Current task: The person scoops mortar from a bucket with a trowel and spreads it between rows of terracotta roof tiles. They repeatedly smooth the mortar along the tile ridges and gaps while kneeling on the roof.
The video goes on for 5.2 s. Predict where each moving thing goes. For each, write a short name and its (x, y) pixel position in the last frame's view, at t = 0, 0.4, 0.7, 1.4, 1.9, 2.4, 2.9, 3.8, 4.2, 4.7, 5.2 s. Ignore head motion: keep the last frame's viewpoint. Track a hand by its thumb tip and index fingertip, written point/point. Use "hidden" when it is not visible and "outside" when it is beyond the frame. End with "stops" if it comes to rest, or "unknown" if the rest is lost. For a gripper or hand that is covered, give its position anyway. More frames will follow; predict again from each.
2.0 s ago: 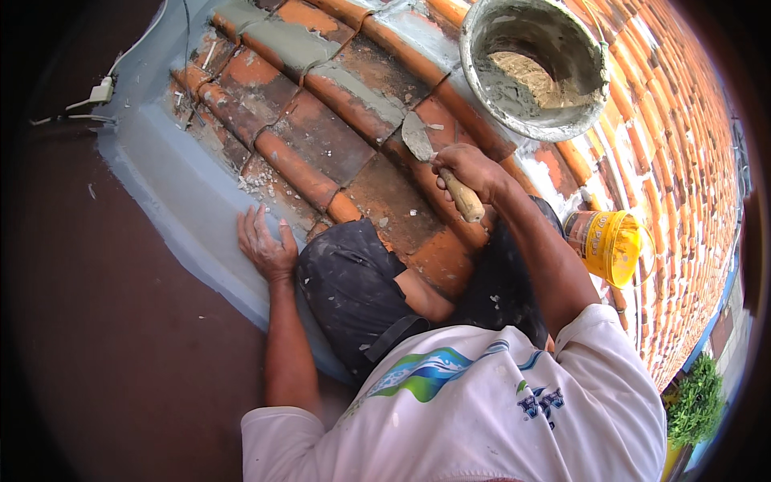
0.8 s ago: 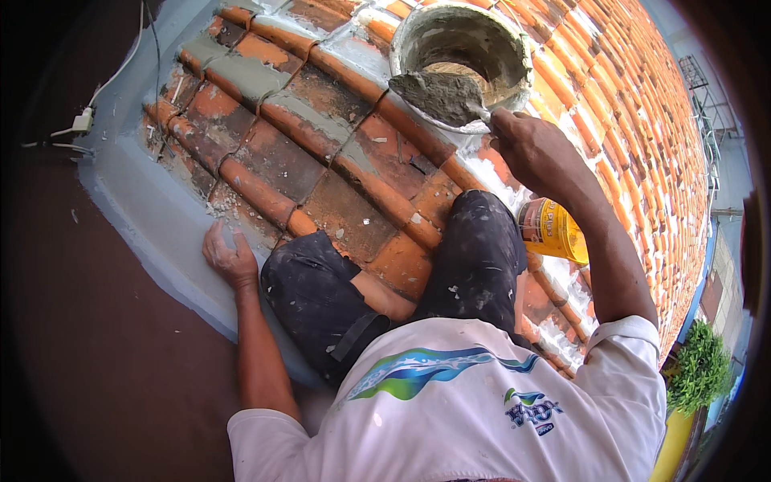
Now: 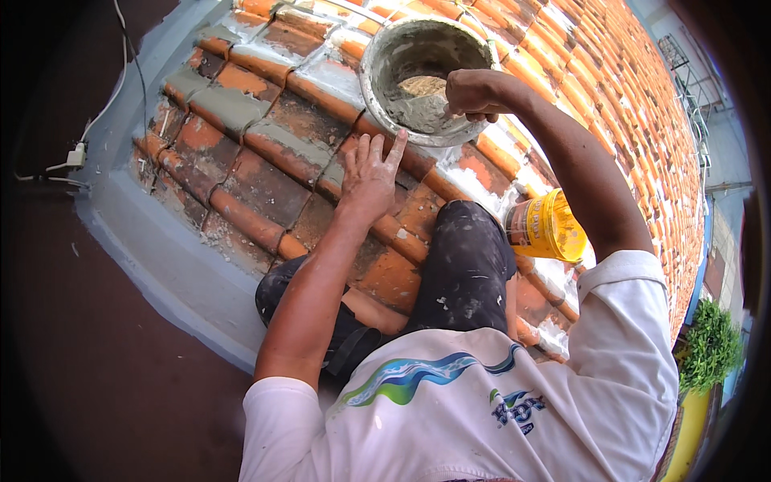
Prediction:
wooden-handled trowel: (436, 114) (430, 207) (399, 209) (398, 241) (394, 223) (387, 214) (384, 210) (365, 193) (388, 233) (392, 217) (383, 207)
left hand: (383, 175)/(406, 133) (251, 187)/(231, 157) (218, 247)/(206, 234) (228, 255)/(214, 245) stops
right hand: (455, 111)/(468, 114) (438, 247)/(442, 242) (393, 244)/(406, 233) (393, 284)/(404, 281) (421, 238)/(425, 229) (422, 228)/(418, 221) (419, 223)/(415, 213) (392, 209)/(393, 202) (416, 245)/(419, 238) (423, 224)/(421, 218) (413, 213)/(410, 208)

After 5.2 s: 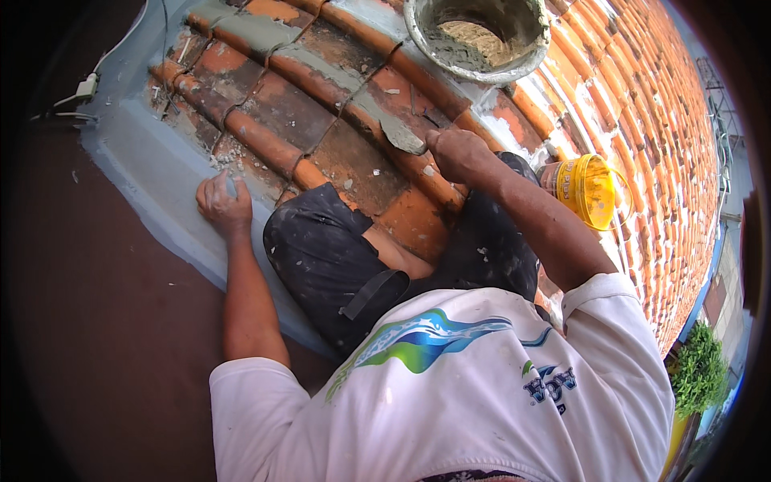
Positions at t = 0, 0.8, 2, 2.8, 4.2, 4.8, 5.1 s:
wooden-handled trowel: (412, 141) (428, 163) (404, 135) (431, 161) (497, 78) (435, 181) (447, 196)
right hand: (443, 150)/(441, 146) (463, 185)/(466, 179) (431, 146)/(433, 140) (461, 172)/(462, 166) (523, 120)/(523, 114) (449, 205)/(454, 203) (471, 216)/(476, 205)

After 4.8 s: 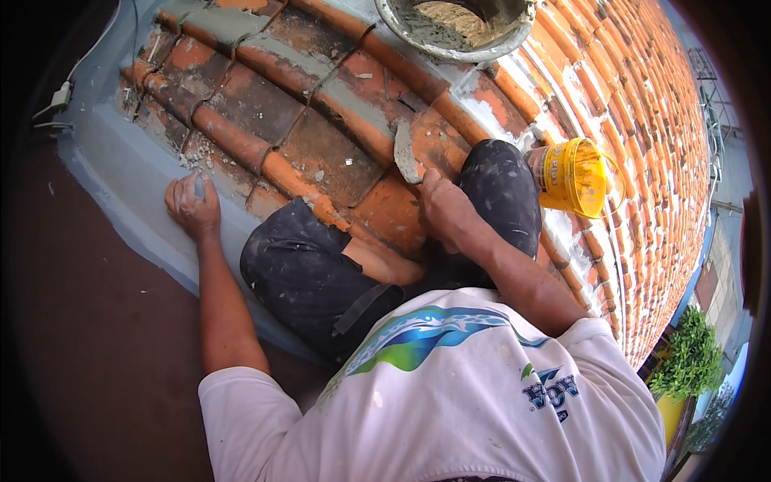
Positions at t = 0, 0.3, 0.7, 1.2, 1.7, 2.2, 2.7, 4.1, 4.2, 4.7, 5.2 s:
wooden-handled trowel: (412, 169) (425, 185) (413, 178) (412, 172) (400, 157) (383, 153) (401, 186) (499, 28) (471, 5) (443, 22) (475, 57)
right hand: (428, 194)/(433, 192) (451, 206)/(457, 193) (446, 199)/(448, 193) (446, 193)/(451, 184) (429, 182)/(427, 177) (415, 176)/(415, 169) (429, 207)/(437, 202) (531, 38)/(530, 31) (504, 21)/(508, 25) (463, 11)/(465, 14) (605, 180)/(611, 187)

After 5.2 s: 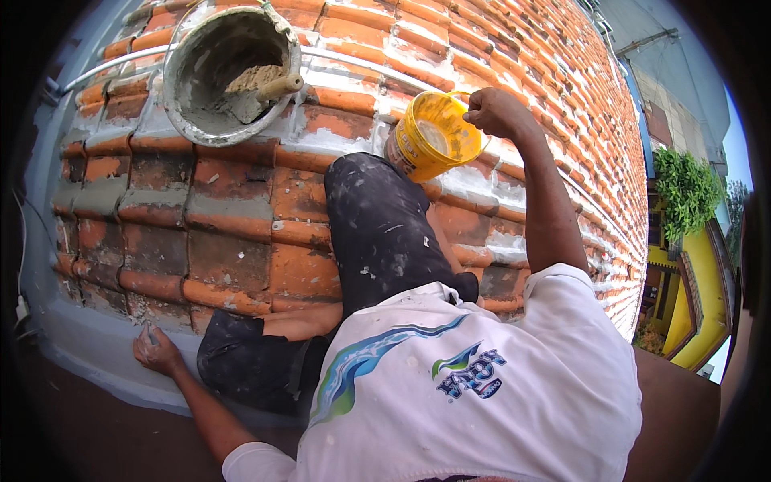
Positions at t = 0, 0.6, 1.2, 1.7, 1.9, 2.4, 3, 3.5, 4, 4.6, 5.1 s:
mortar-covered paintbrush with red handle: hidden hidden (455, 106) (475, 104) (478, 111) (286, 75) (136, 175) (131, 176) (132, 196) (131, 213) (134, 220)
right hand: (464, 116)/(476, 117) (431, 110)/(439, 115) (463, 108)/(464, 104) (491, 108)/(489, 101) (490, 109)/(491, 101) (367, 56)/(351, 66) (133, 163)/(140, 174) (134, 153)/(137, 169) (145, 188)/(142, 196) (143, 208)/(139, 215) (149, 202)/(144, 212)

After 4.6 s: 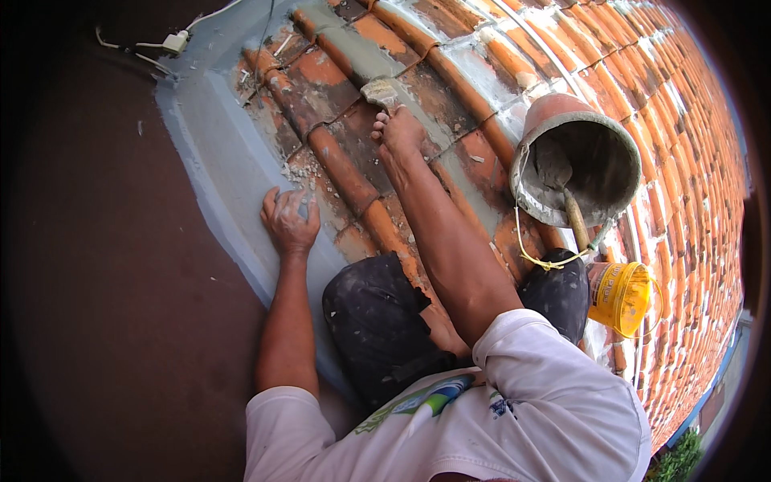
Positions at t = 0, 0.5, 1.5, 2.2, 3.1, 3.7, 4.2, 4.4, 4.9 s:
mortar-covered paintbrush with red handle: (384, 99) (381, 107) (407, 82) (440, 112) (419, 110) (442, 144) (453, 136) (455, 148) (452, 180)
right hand: (399, 108)/(389, 109) (409, 110)/(398, 112) (418, 75)/(425, 82) (442, 89)/(452, 92) (432, 108)/(439, 114) (449, 134)/(460, 139) (463, 133)/(470, 141) (462, 149)/(465, 161) (480, 195)/(472, 205)

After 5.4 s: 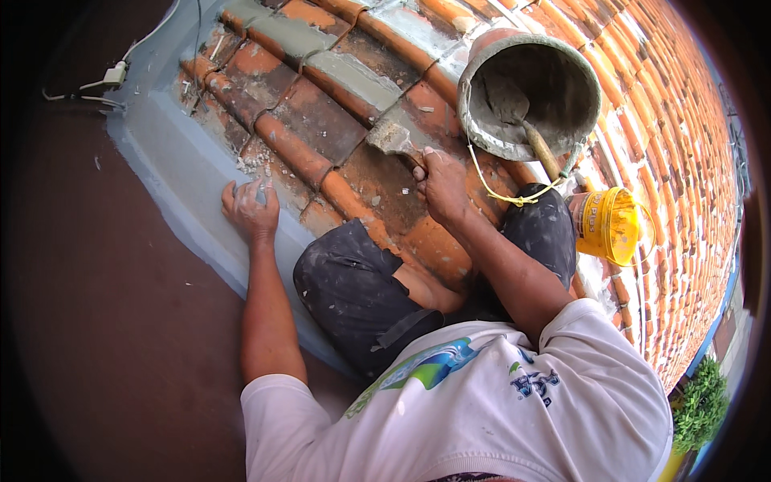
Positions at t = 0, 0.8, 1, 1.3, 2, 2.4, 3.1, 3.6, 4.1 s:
mortar-covered paintbrush with red handle: (399, 143) (420, 105) (414, 102) (412, 103) (407, 125) (427, 154) (406, 115) (425, 143) (438, 158)
right hand: (420, 148)/(417, 162) (429, 117)/(422, 121) (430, 115)/(423, 118) (425, 113)/(418, 122) (415, 157)/(420, 148) (432, 177)/(442, 175) (418, 132)/(421, 129) (442, 168)/(440, 158) (450, 186)/(452, 174)

